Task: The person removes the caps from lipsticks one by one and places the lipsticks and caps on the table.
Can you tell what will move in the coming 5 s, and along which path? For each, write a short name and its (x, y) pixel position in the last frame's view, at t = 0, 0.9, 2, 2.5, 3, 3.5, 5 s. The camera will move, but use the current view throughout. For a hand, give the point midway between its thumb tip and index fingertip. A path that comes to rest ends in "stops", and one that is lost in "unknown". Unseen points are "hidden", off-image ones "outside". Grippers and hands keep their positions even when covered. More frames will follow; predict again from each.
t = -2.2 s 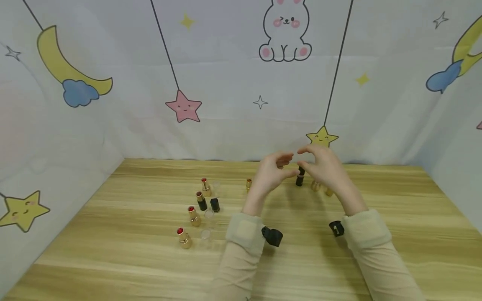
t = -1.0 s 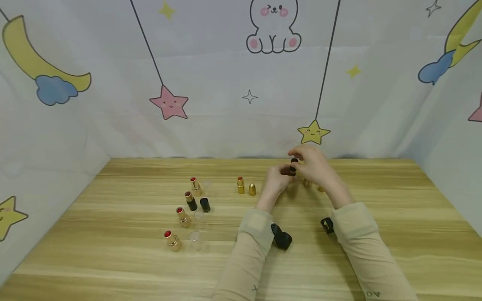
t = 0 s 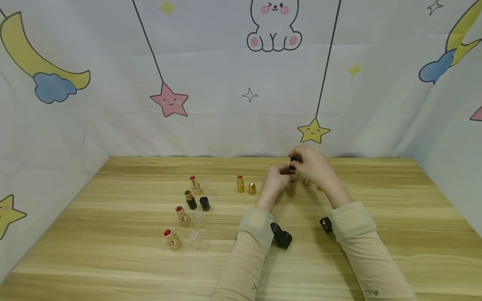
pink lipstick with black base: (291, 176) (292, 174) (293, 188) (286, 192) (263, 199) (244, 195) (237, 197)
black lipstick cap: (294, 164) (295, 161) (302, 163) (301, 175) (284, 190) (264, 196) (253, 203)
left hand: (290, 173) (291, 175) (290, 187) (284, 193) (260, 203) (242, 198) (235, 200)
right hand: (285, 160) (286, 158) (293, 160) (292, 172) (273, 186) (255, 193) (247, 201)

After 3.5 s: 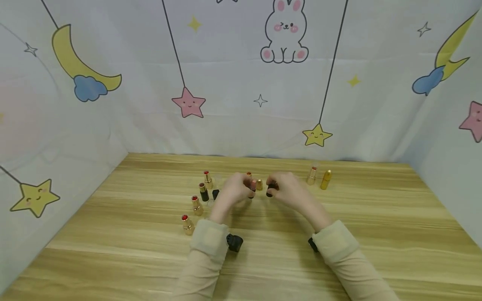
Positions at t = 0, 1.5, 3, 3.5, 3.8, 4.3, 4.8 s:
black lipstick cap: (270, 191) (260, 197) stops
left hand: (251, 192) (244, 193) (247, 180) (271, 169) (282, 168) (300, 170) (305, 170)
right hand: (262, 188) (255, 195) (257, 179) (276, 166) (287, 163) (304, 160) (307, 160)

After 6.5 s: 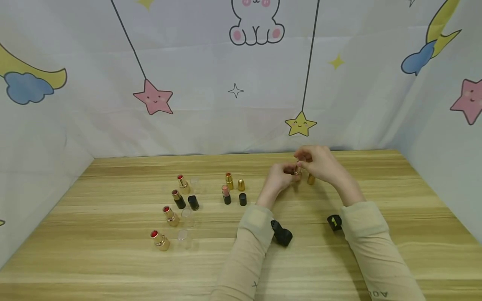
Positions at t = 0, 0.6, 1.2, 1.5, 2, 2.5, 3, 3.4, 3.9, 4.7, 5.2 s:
red lipstick with ornate gold base: (297, 175) (297, 175) (297, 173) (297, 173) (298, 174) (296, 181) (296, 188) (293, 194) (280, 205) (257, 208) (238, 211)
clear plastic lipstick cap: (299, 166) (298, 166) (299, 163) (300, 160) (301, 154) (305, 156) (308, 164) (307, 171) (298, 183) (276, 196) (259, 205)
left hand: (294, 172) (294, 173) (294, 173) (294, 173) (295, 175) (294, 183) (293, 191) (288, 199) (275, 210) (252, 212) (235, 216)
right hand: (291, 160) (291, 160) (291, 158) (292, 156) (293, 152) (296, 155) (299, 162) (298, 169) (289, 180) (267, 195) (252, 203)

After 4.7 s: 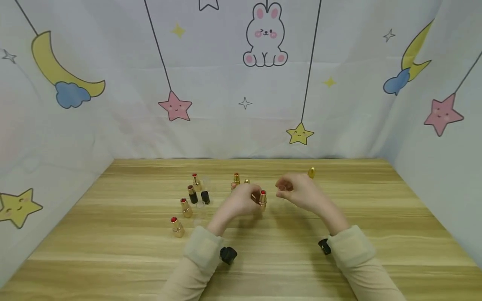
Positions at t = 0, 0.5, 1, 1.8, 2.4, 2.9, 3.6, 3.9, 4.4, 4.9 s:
red lipstick with ornate gold base: (263, 200) (247, 203) (239, 204) (233, 205) stops
clear plastic lipstick cap: (279, 191) (265, 198) (254, 203) (247, 206) stops
left hand: (258, 205) (243, 208) (235, 208) (230, 207) (231, 208) (232, 206) (237, 195) (243, 185) (255, 176) (269, 172)
right hand: (271, 190) (258, 197) (245, 201) (239, 203) (239, 203) (239, 201) (243, 195) (250, 186) (257, 178) (277, 169)

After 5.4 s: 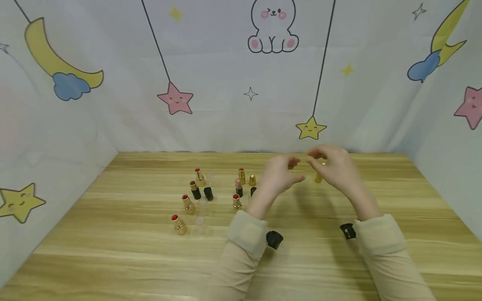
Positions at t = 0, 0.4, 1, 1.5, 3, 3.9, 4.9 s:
left hand: (298, 167) (307, 167) (313, 171) (316, 172) (317, 174) (317, 176) (313, 184)
right hand: (302, 157) (313, 155) (316, 160) (315, 161) (315, 165) (315, 166) (312, 174)

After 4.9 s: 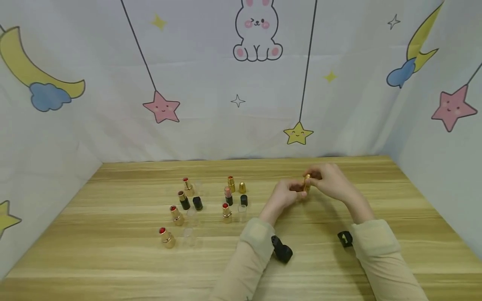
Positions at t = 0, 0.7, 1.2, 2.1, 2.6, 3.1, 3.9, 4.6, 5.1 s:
gold bullet-shaped lipstick base: (306, 187) (305, 193) (297, 194) (276, 199) (266, 208) (242, 217) (225, 227) (224, 231) (223, 231)
gold bullet-shaped lipstick cap: (307, 178) (307, 183) (300, 184) (280, 186) (271, 194) (263, 203) (247, 225) (244, 231) (244, 233)
left hand: (302, 188) (301, 194) (293, 195) (273, 202) (262, 211) (238, 221) (221, 231) stops
right hand: (300, 178) (299, 182) (291, 182) (272, 186) (263, 194) (254, 202) (239, 226) (236, 230) (237, 233)

